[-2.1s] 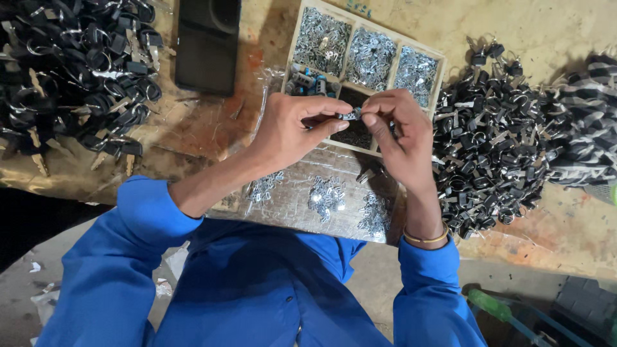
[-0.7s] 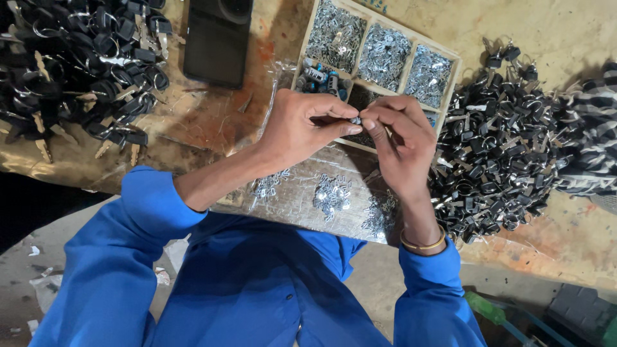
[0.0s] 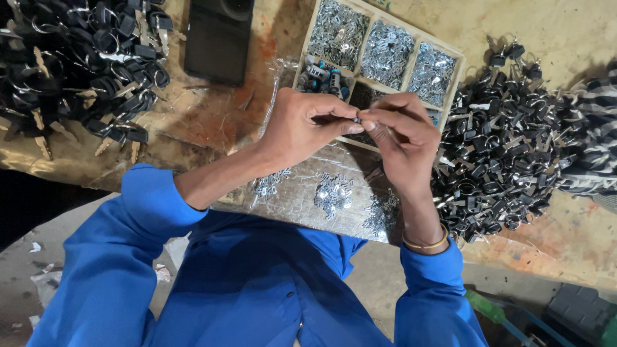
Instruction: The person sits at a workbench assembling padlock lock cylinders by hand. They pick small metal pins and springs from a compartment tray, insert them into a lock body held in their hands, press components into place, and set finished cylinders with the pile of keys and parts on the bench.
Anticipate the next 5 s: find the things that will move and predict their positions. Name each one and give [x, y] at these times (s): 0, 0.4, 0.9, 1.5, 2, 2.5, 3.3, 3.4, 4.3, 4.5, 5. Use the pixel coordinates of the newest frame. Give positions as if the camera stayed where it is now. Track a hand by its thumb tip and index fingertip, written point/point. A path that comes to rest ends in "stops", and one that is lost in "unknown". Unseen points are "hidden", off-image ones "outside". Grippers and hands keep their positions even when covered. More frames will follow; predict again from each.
silver lock cylinder with blue cap: [356, 120] [366, 119] [367, 124] [363, 123] [360, 126] [362, 127] [368, 122] [368, 122] [368, 116] [368, 113] [310, 154]
left hand: [357, 126]/[356, 111] [356, 123]/[361, 109] [355, 126]/[361, 114] [355, 128]/[358, 116] [355, 134]/[357, 121] [352, 133]/[355, 122] [355, 127]/[357, 117] [354, 127]/[355, 117] [355, 122]/[357, 110] [357, 118]/[356, 106] [301, 162]/[295, 147]
right hand: [366, 123]/[366, 114] [381, 115]/[384, 109] [375, 119]/[383, 112] [375, 121]/[378, 113] [369, 125]/[372, 117] [376, 126]/[375, 120] [385, 108]/[392, 108] [387, 113]/[387, 110] [384, 187]/[393, 183] [370, 212]/[391, 211] [307, 227]/[324, 205]

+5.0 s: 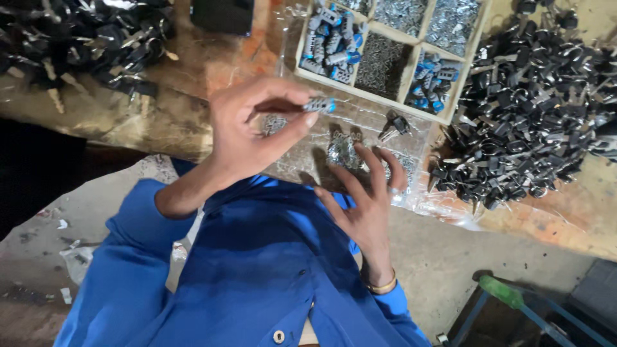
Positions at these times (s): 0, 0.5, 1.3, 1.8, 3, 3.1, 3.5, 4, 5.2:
silver lock cylinder with blue cap: [319, 104] [275, 165] [320, 185] [319, 187] [329, 212] [325, 203] [314, 187] stops
left hand: [310, 114]/[304, 96] [269, 175]/[266, 158] [312, 195]/[312, 182] [311, 196]/[310, 184] [323, 219]/[324, 208] [317, 211]/[317, 199] [307, 197]/[305, 185] [311, 194]/[309, 181] [309, 199]/[307, 185]
right hand: [317, 191]/[335, 168] [302, 189]/[315, 165] [331, 191]/[346, 181] [366, 190]/[381, 173] [363, 211]/[370, 197] [362, 208]/[373, 195] [357, 196]/[362, 187] [333, 205]/[335, 200] [340, 198]/[337, 195]

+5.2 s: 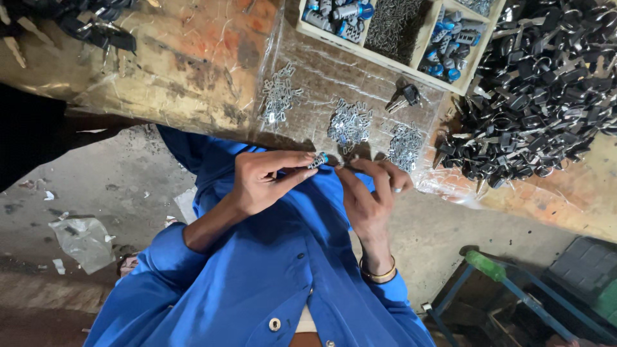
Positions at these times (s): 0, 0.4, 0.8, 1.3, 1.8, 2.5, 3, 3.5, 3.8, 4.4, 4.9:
silver lock cylinder with blue cap: [318, 161] [322, 159] [325, 166] [316, 157] [319, 155] [326, 168] [319, 152] [322, 153] [321, 165] [311, 176] [317, 172]
left hand: [309, 172]/[308, 157] [314, 173]/[313, 157] [312, 178]/[314, 171] [309, 168]/[306, 153] [306, 167]/[309, 154] [316, 177]/[316, 164] [310, 165]/[308, 150] [307, 168]/[312, 155] [312, 172]/[313, 157] [309, 178]/[276, 168] [310, 176]/[315, 163]
right hand: [341, 172]/[339, 168] [330, 171]/[335, 166] [328, 177]/[334, 169] [332, 172]/[339, 169] [319, 166]/[333, 160] [348, 171]/[349, 158] [351, 186]/[352, 180] [322, 165]/[331, 157] [325, 174]/[332, 149] [322, 191]/[320, 173] [405, 108]/[424, 100]

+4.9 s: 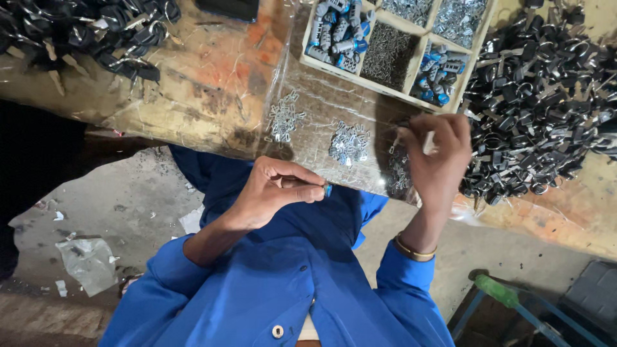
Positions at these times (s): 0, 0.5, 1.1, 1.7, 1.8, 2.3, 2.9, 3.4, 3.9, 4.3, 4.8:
silver lock cylinder with blue cap: [320, 190] [316, 188] [319, 202] [316, 190] [320, 193] [314, 233] hidden hidden hidden hidden hidden
silver lock cylinder with blue cap: hidden hidden hidden hidden hidden hidden hidden hidden [445, 80] [391, 39] [388, 43]
black-headed keys on a ring: [404, 126] [357, 192] [332, 206] [343, 194] [337, 194] hidden hidden hidden hidden hidden hidden
black-headed keys on a ring: hidden hidden hidden hidden hidden hidden hidden [464, 146] [415, 123] [407, 124] [407, 124]
left hand: [314, 193]/[319, 181] [312, 189]/[312, 182] [315, 202]/[318, 194] [309, 186]/[280, 177] [312, 189]/[283, 179] [303, 233]/[283, 214] [332, 207]/[325, 196] [423, 88]/[423, 84] [434, 84]/[435, 75] [382, 50]/[389, 31] [380, 54]/[382, 38]
right hand: [402, 130]/[419, 123] [363, 200]/[372, 190] [327, 211]/[335, 208] [346, 203]/[353, 197] [340, 204]/[346, 199] [342, 249]/[334, 242] [462, 103]/[470, 93] [462, 146]/[474, 162] [405, 131]/[419, 122] [409, 89]/[416, 78] [386, 59]/[396, 49]

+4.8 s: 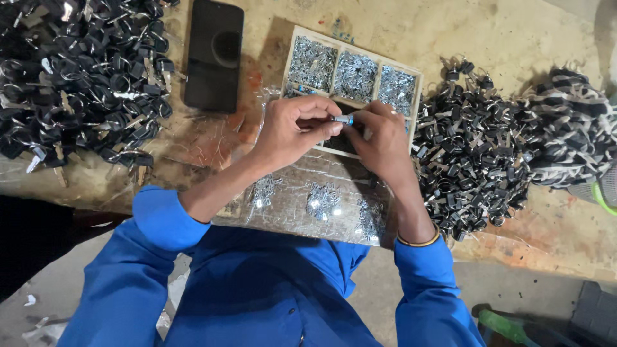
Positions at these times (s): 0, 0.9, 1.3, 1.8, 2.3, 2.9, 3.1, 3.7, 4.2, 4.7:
silver lock cylinder with blue cap: [342, 119] [339, 125] [337, 126] [337, 127] [337, 123] [338, 128] [337, 129] [342, 124] [340, 129] [335, 130]

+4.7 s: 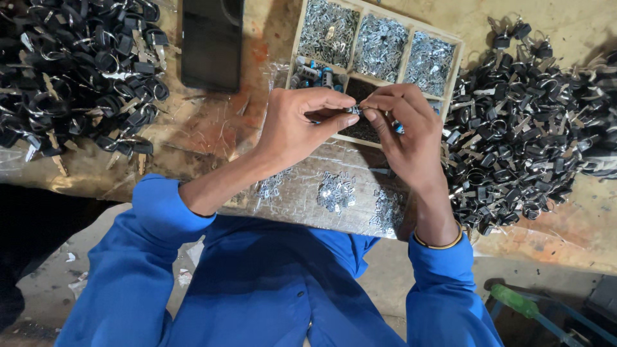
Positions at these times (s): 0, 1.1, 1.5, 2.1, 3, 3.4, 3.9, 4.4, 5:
right hand: [367, 111]/[370, 102] [366, 116]/[367, 108] [363, 119]/[362, 106] [379, 115]/[384, 102] [366, 118]/[364, 107] [372, 117]/[370, 109] [369, 120]/[367, 109] [380, 103]/[384, 100] [379, 115]/[382, 106]

